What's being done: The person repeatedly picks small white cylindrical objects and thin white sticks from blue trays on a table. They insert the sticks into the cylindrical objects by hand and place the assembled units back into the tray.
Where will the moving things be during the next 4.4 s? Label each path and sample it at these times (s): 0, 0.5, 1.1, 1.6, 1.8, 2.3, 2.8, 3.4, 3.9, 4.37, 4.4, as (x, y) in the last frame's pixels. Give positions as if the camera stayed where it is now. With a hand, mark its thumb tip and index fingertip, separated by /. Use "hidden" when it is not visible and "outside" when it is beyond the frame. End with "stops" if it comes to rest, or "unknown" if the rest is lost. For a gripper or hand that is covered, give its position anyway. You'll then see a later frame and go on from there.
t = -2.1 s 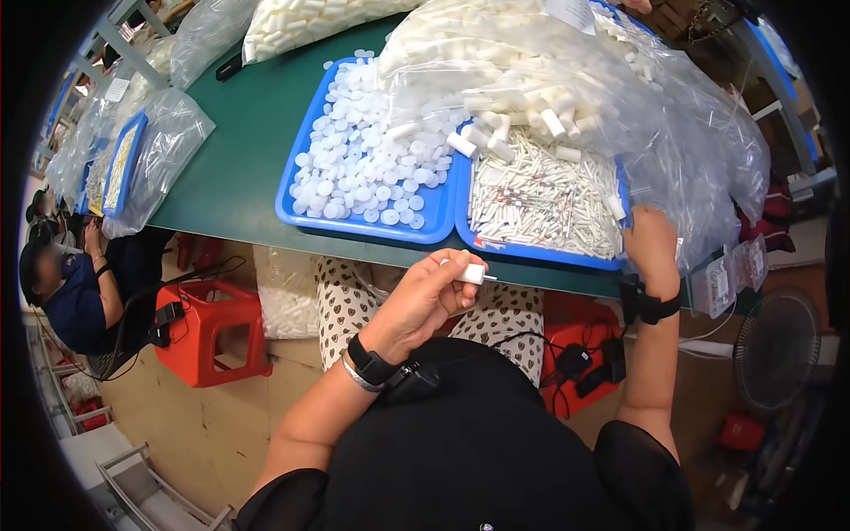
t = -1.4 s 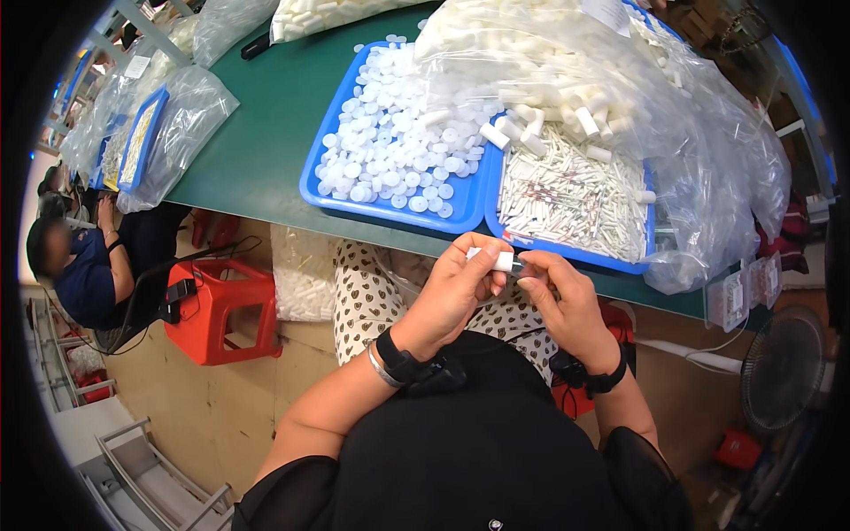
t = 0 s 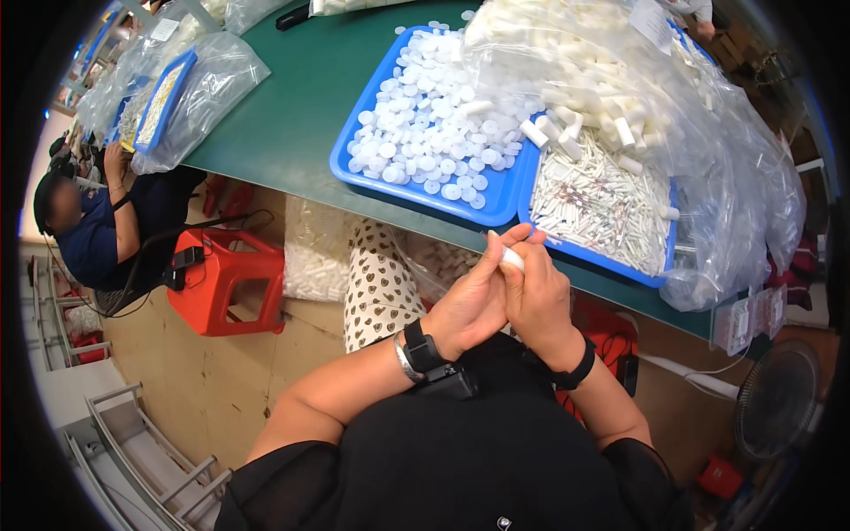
white plastic cylinder: (513, 260) (505, 263) (467, 274) hidden hidden hidden hidden hidden hidden hidden hidden
translucent round cap: hidden hidden hidden hidden hidden hidden (521, 219) (512, 239) (517, 241) (524, 250) (524, 250)
thin white stick: hidden hidden hidden hidden hidden hidden (575, 239) (542, 259) (544, 259) (534, 263) (534, 261)
left hand: (490, 233)/(529, 227) (481, 235)/(519, 232) (449, 254)/(473, 268) (503, 206)/(503, 198) (482, 189)/(488, 173) (485, 185)/(482, 175) (512, 206)/(525, 209) (495, 220)/(526, 236) (507, 231)/(526, 238) (515, 240)/(532, 246) (518, 243)/(534, 248)
right hand: (505, 263)/(514, 251) (508, 262)/(495, 269) (465, 289)/(476, 269) (600, 204)/(600, 199) (596, 207)/(593, 203) (599, 202)/(601, 199) (576, 244)/(581, 238) (551, 269)/(557, 269) (553, 269)/(559, 268) (546, 270)/(550, 268) (544, 268)/(548, 267)

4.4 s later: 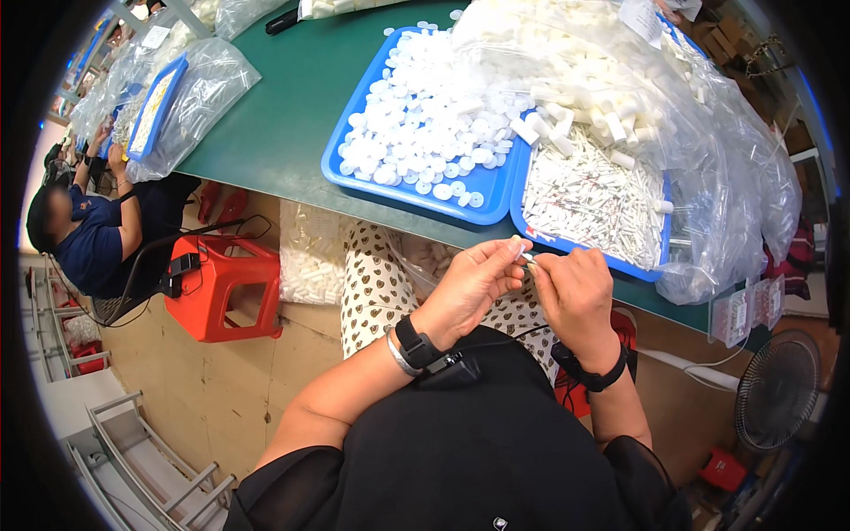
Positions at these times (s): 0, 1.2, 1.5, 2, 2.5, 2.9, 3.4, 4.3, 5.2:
white plastic cylinder: (623, 159) (623, 159) (623, 159) (623, 159) (620, 158) (627, 159) (540, 250) (530, 265) (518, 269)
translucent round cap: (518, 248) (499, 226) (495, 216) (521, 235) (503, 232) (507, 232) (524, 244) (518, 261) (494, 254)
thin white stick: (529, 259) (525, 240) (522, 231) (534, 243) (521, 255) (526, 251) (536, 265) (532, 284) (530, 278)
left hand: (511, 241)/(528, 246) (489, 217)/(507, 213) (485, 208)/(502, 204) (514, 235)/(525, 220) (492, 226)/(510, 225) (492, 225)/(512, 225) (517, 238)/(534, 235) (527, 273)/(533, 250) (511, 248)/(526, 263)
right hand: (539, 266)/(543, 265) (564, 233)/(564, 229) (555, 249)/(556, 243) (547, 245)/(535, 248) (622, 164)/(624, 155) (627, 164)/(632, 157) (544, 252)/(528, 246) (542, 275)/(542, 269) (682, 216)/(685, 207)

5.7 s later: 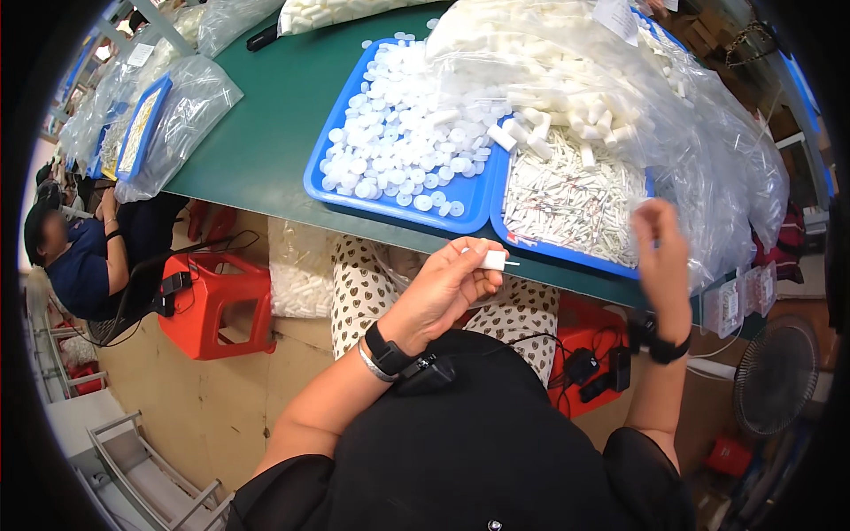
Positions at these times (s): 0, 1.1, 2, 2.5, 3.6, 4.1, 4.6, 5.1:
white plastic cylinder: (493, 260) (501, 272) (480, 273) (476, 266) (469, 293) hidden hidden hidden
translucent round cap: (467, 252) (485, 269) (477, 266) (473, 255) hidden hidden hidden hidden
left hand: (479, 242)/(498, 251) (480, 246)/(514, 233) (462, 251)/(497, 242) (455, 247)/(492, 239) (465, 269)/(495, 275) (445, 271)/(464, 281) (461, 208)/(461, 199) (485, 197)/(486, 190)
right hand: (632, 224)/(642, 212) (496, 282)/(502, 260) (478, 281)/(485, 265) (482, 268)/(473, 269) (478, 285)/(460, 290) (474, 298)/(477, 284) (559, 200)/(554, 200) (573, 195)/(579, 197)

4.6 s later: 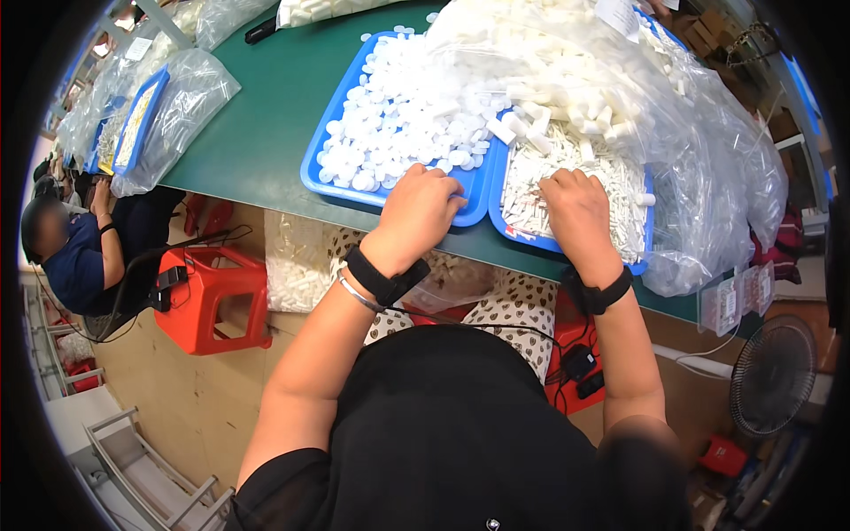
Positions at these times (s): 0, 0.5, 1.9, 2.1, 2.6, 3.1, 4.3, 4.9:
translucent round cap: hidden (479, 191) (504, 238) (501, 237) (505, 244) (488, 230) (468, 211) (470, 213)
thin white stick: hidden (574, 185) (528, 248) (530, 257) (512, 250) (507, 249) (496, 225) (495, 229)
left hand: (457, 202)/(456, 193) (482, 191)/(482, 184) (493, 228)/(508, 236) (487, 228)/(501, 235) (496, 240)/(503, 250) (476, 222)/(486, 232) (461, 209)/(475, 201) (467, 215)/(480, 204)
right hand: (556, 195)/(551, 195) (570, 190)/(576, 192) (513, 250)/(520, 231) (518, 259)/(524, 237) (514, 254)/(518, 251) (539, 174)/(550, 178) (523, 245)/(525, 238) (522, 242)/(524, 237)

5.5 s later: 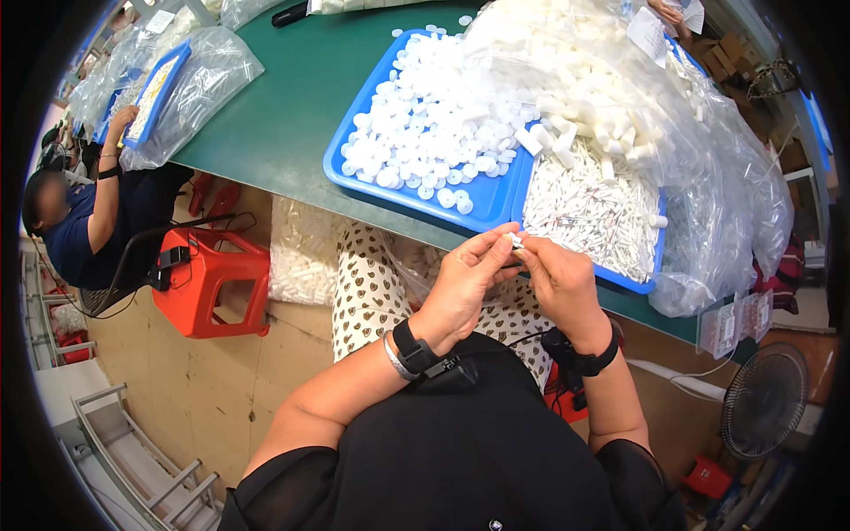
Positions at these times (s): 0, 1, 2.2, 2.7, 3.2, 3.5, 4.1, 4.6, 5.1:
white plastic cylinder: (564, 157) (541, 241) (524, 272) (527, 272) (517, 262) (523, 284) (512, 274) (502, 270) (498, 280)
translucent round cap: (511, 238) (513, 232) (500, 253) (499, 260) (494, 262) (505, 282) (498, 273) (487, 268) (489, 278)
thin white stick: (519, 244) (524, 258) (532, 284) (540, 280) hidden hidden hidden hidden hidden
left hand: (504, 236)/(514, 227) (504, 228)/(522, 226) (518, 258)/(517, 253) (520, 255)/(531, 267) (518, 260)/(519, 253) (529, 294)/(544, 256) (502, 256)/(528, 239) (487, 247)/(518, 232) (489, 260)/(521, 237)
right hand: (522, 253)/(522, 243) (538, 252)/(550, 241) (672, 255)/(669, 242) (666, 237)/(672, 229) (532, 278)/(538, 261) (525, 291)/(517, 278) (509, 282)/(514, 265) (496, 279)/(501, 263) (498, 288)/(499, 269)

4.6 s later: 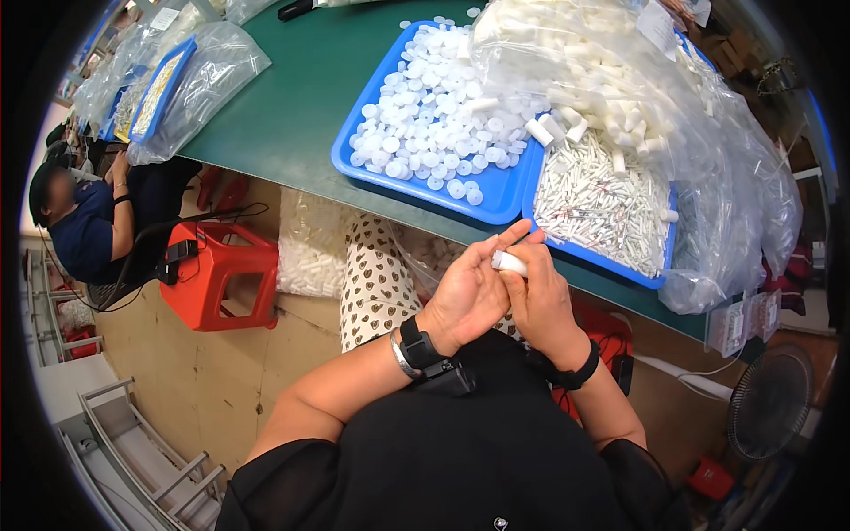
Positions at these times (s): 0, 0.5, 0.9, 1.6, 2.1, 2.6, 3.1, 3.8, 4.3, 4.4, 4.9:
white plastic cylinder: (513, 263) (509, 272) (515, 262) (506, 262) (501, 273) (499, 265) (498, 272) (495, 266) (476, 287) (474, 285) hidden
left hand: (497, 239)/(529, 224) (500, 252)/(533, 230) (499, 236)/(529, 223) (491, 238)/(524, 234) (490, 244)/(527, 245) (483, 238)/(525, 241) (481, 238)/(519, 239) (476, 238)/(516, 243) (465, 259)/(496, 269) (456, 257)/(485, 268) (498, 223)/(499, 217)
right hand: (506, 272)/(511, 255) (509, 281)/(510, 262) (505, 269)/(515, 251) (506, 265)/(499, 266) (509, 262)/(492, 280) (497, 270)/(494, 270) (493, 277)/(491, 273) (492, 267)/(487, 272) (475, 283)/(462, 278) (464, 288)/(465, 274) (582, 219)/(583, 213)

